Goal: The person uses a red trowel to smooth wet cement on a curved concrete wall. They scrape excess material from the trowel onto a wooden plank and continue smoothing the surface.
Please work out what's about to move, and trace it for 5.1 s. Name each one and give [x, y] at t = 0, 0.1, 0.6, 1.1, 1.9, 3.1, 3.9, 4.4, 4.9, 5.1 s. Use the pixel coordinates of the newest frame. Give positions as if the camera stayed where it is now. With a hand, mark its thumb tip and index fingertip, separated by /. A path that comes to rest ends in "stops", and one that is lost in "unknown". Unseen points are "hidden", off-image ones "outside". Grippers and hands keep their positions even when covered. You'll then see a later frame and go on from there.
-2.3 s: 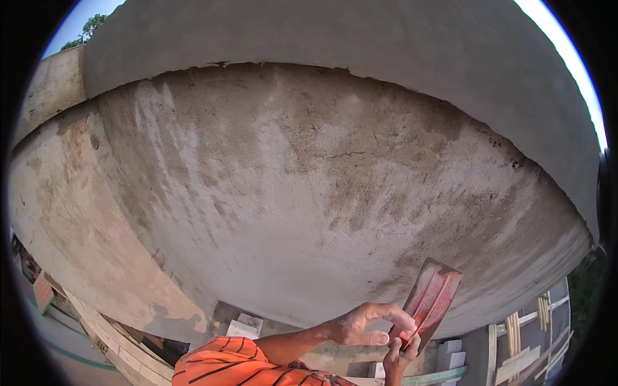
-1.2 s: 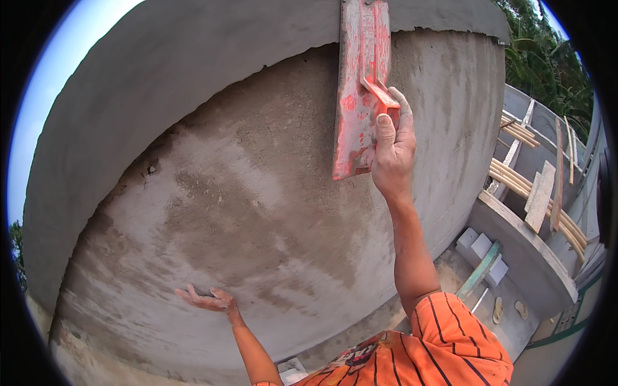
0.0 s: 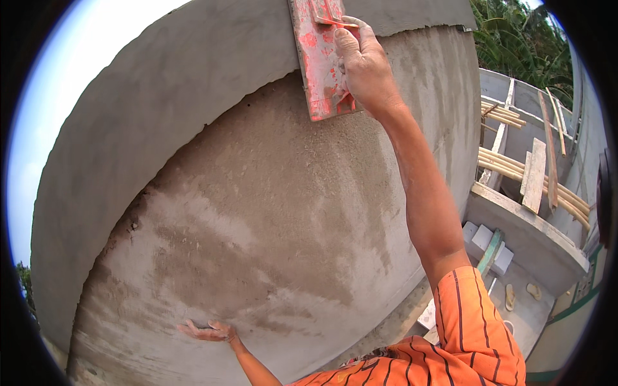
red plastering trowel: [323, 41] [301, 80] [284, 55] [268, 52] [337, 48] [363, 46] [390, 22] [394, 17] [381, 74] [415, 50]
right hand: [336, 38]/[339, 29] [326, 79]/[333, 58] [307, 58]/[316, 37] [284, 52]/[295, 34] [353, 42]/[354, 38] [378, 38]/[379, 32] [403, 14]/[398, 15] [408, 2]/[404, 7] [398, 75]/[395, 71] [427, 50]/[422, 52]

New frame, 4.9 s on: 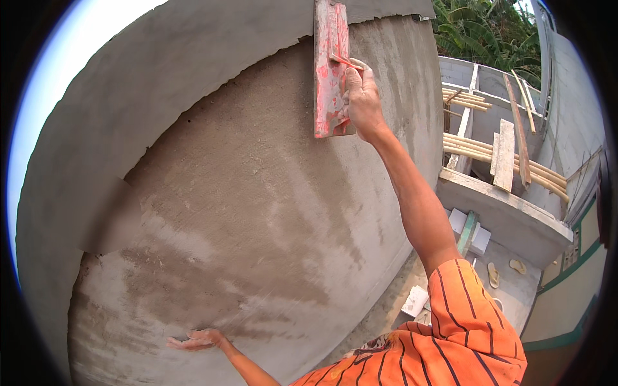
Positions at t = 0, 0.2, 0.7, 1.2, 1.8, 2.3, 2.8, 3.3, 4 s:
red plastering trowel: [332, 68] [369, 40] [330, 37] [250, 114] [241, 94] [336, 89] [409, 309] [209, 278] [140, 259]
left hand: [184, 334]/[168, 337] [186, 330]/[169, 333] [186, 331]/[169, 334] [188, 333]/[171, 337] [197, 333]/[176, 334] [206, 326]/[187, 325] [205, 327]/[184, 328] [212, 331]/[192, 327] [192, 343]/[175, 344]
right hand: [349, 67]/[348, 63] [382, 38]/[378, 40] [343, 29]/[343, 28] [274, 136]/[283, 101] [254, 89]/[267, 70] [366, 71]/[354, 70] [418, 321]/[407, 313] [232, 312]/[230, 274] [160, 276]/[155, 255]

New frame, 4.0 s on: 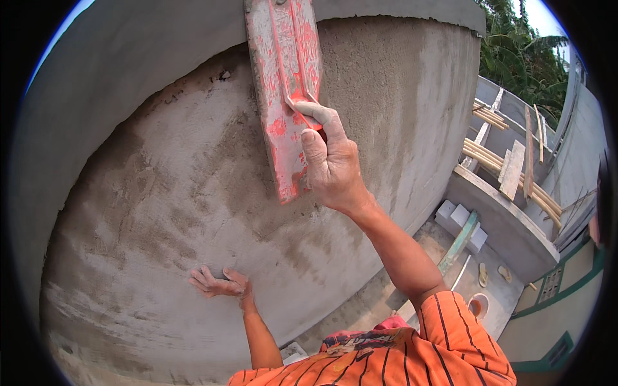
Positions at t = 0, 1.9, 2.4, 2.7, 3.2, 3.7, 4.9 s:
red plastering trowel: [288, 96] [443, 355] [469, 345] [485, 332] [476, 325] [497, 286] [474, 33]
left hand: [223, 267]/[201, 267] [335, 136]/[323, 122] [432, 109]/[407, 93] unknown
right hand: [317, 117]/[312, 98] [445, 355]/[445, 358] [474, 341]/[473, 351] [492, 329]/[488, 339] [481, 323]/[478, 330] [501, 280]/[499, 287] [477, 36]/[472, 33]

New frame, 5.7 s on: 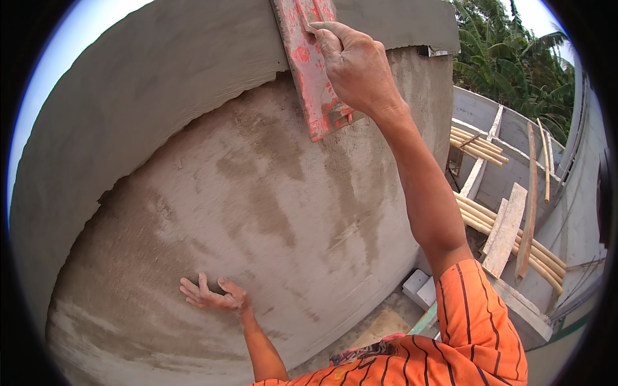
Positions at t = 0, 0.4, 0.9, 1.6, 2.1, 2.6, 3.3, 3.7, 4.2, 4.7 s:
red plastering trowel: [314, 50] [323, 61] [355, 45] [357, 31] [317, 56] [356, 57] [315, 86] [302, 83] [286, 87] [342, 106]
right hand: [333, 44]/[328, 37] [343, 49]/[335, 44] [354, 42]/[349, 39] [356, 29]/[350, 25] [336, 38]/[328, 32] [363, 51]/[356, 45] [330, 102]/[324, 86] [313, 102]/[308, 85] [316, 99]/[312, 83] [357, 112]/[354, 97]

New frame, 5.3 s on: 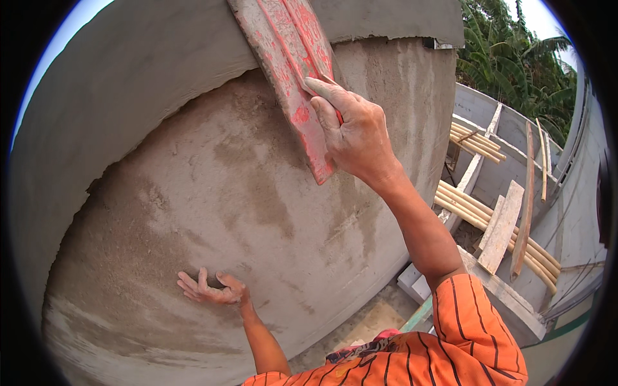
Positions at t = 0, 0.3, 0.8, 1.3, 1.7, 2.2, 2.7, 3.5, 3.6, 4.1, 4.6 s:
red plastering trowel: [295, 77] [266, 78] [378, 6] [162, 121] [181, 103] [292, 75] [295, 17] [389, 24] [372, 39] [385, 40] [348, 4]
left hand: [217, 272]/[203, 266] [221, 270]/[207, 265] [222, 269]/[210, 263] [223, 271]/[211, 265] [220, 271]/[211, 267] [224, 268]/[209, 265] [231, 265]/[211, 261] [231, 250]/[201, 254] [232, 248]/[202, 253] [273, 217]/[235, 225] [291, 206]/[260, 205]
right hand: [332, 95]/[327, 77] [294, 103]/[289, 79] outside [211, 131]/[196, 109] [220, 107]/[218, 89] [302, 83]/[299, 69] [304, 16]/[298, 12] [395, 17]/[388, 11] [390, 34]/[383, 25] [401, 44]/[392, 33] [363, 7]/[355, 4]

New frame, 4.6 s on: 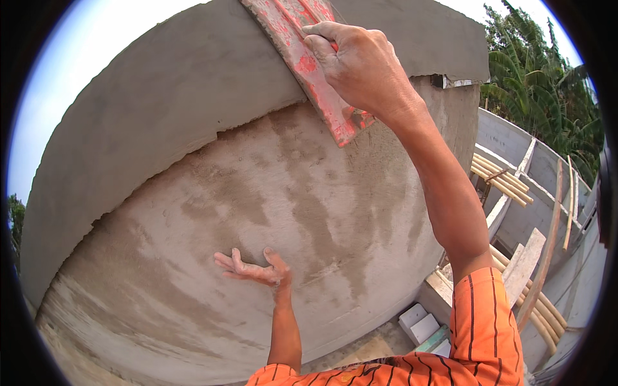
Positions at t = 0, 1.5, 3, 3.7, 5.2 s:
red plastering trowel: [309, 53] [328, 53] [306, 74] [348, 69] [448, 324]
left hand: [265, 251]/[233, 248] [260, 254]/[232, 251] [254, 262]/[224, 262] [253, 252]/[225, 251] [240, 260]/[216, 256]
right hand: [324, 56]/[321, 51] [347, 50]/[341, 46] [332, 93]/[329, 81] [363, 78]/[358, 71] [449, 329]/[451, 321]

